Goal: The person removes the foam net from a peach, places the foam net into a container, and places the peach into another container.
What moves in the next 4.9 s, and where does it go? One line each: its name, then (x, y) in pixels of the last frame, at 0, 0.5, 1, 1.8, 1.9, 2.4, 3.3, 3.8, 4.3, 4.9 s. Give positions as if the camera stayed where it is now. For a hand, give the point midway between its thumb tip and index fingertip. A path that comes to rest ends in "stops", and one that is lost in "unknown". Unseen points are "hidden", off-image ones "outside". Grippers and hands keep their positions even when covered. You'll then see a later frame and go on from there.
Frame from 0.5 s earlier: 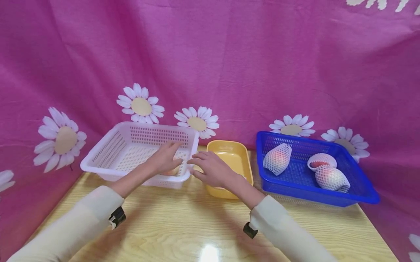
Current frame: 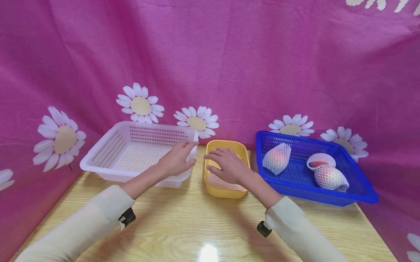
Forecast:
left hand: (200, 150) (212, 153) (224, 158) (238, 163) (240, 163) (253, 166) (275, 173) (276, 177) stops
right hand: (209, 161) (225, 156) (237, 154) (251, 151) (253, 150) (265, 149) (272, 149) (283, 148) (280, 152) (280, 153)

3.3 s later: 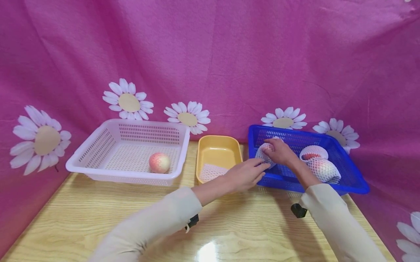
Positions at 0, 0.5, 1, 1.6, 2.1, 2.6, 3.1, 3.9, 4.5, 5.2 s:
pink and yellow peach: (268, 153) (268, 153) (268, 153) (268, 153) (267, 153) (267, 153) (267, 150) (265, 144) (264, 139) (259, 141)
white foam net sleeve: (268, 152) (268, 152) (267, 150) (268, 150) (265, 150) (266, 150) (265, 147) (263, 141) (262, 137) (257, 141)
right hand: (264, 144) (276, 142) (273, 146) (273, 147) (271, 148) (269, 150) (267, 150) (266, 144) (267, 140) (262, 141)

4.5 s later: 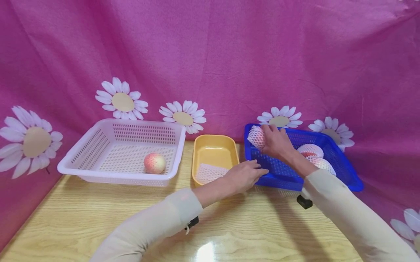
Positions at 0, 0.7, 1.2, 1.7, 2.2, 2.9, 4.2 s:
pink and yellow peach: (260, 138) (255, 140) (250, 142) (243, 146) (237, 152) (231, 161) (225, 184)
white foam net sleeve: (257, 137) (252, 139) (247, 141) (241, 145) (235, 151) (229, 160) (223, 184)
left hand: (265, 172) (263, 169) (247, 154) (235, 150) (230, 153) (226, 160) (220, 180)
right hand: (263, 139) (259, 140) (252, 142) (245, 147) (240, 152) (234, 159) (228, 182)

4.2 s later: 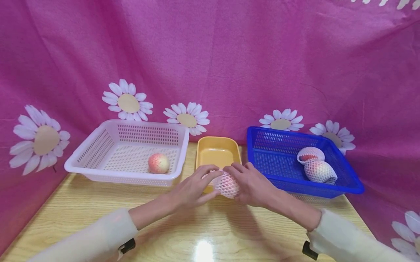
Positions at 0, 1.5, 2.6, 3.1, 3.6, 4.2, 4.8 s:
pink and yellow peach: (228, 184) (222, 201) (219, 212) (217, 212) (217, 209) (218, 207) (219, 204)
white foam net sleeve: (226, 184) (221, 201) (217, 212) (216, 212) (215, 209) (216, 207) (219, 204)
left hand: (223, 180) (220, 194) (218, 207) stops
right hand: (231, 182) (227, 198) (223, 210) (221, 207) (220, 206) (222, 204) (226, 200)

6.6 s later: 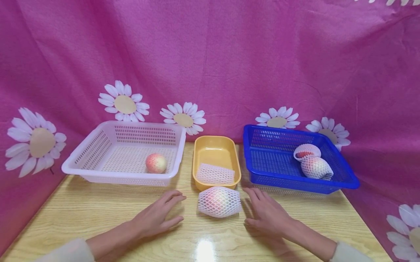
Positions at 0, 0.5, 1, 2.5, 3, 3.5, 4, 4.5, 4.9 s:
left hand: (188, 204) (181, 207) (178, 208) (192, 207) (198, 207) (201, 207) (200, 204) (200, 198) (203, 191)
right hand: (245, 201) (250, 202) (255, 203) (234, 199) (226, 198) (219, 200) (218, 205) (223, 200) (226, 194)

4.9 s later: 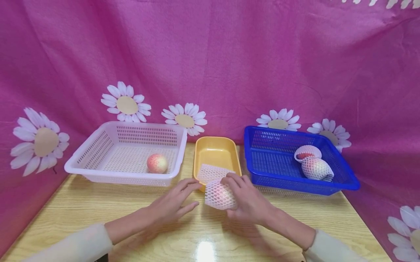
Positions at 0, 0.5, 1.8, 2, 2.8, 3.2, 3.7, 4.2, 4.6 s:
pink and yellow peach: (222, 194) (223, 187) (222, 188) (219, 191) (214, 195) (210, 192) (206, 189) (198, 182) (193, 180)
white foam net sleeve: (220, 194) (221, 187) (220, 189) (218, 192) (215, 196) (214, 192) (214, 189) (215, 180) (217, 172)
left hand: (203, 191) (206, 184) (211, 185) (211, 188) (211, 193) (208, 191) (207, 187) (200, 181) (195, 181)
right hand: (227, 194) (228, 187) (225, 187) (223, 189) (220, 191) (221, 187) (225, 180) (228, 172) (230, 164)

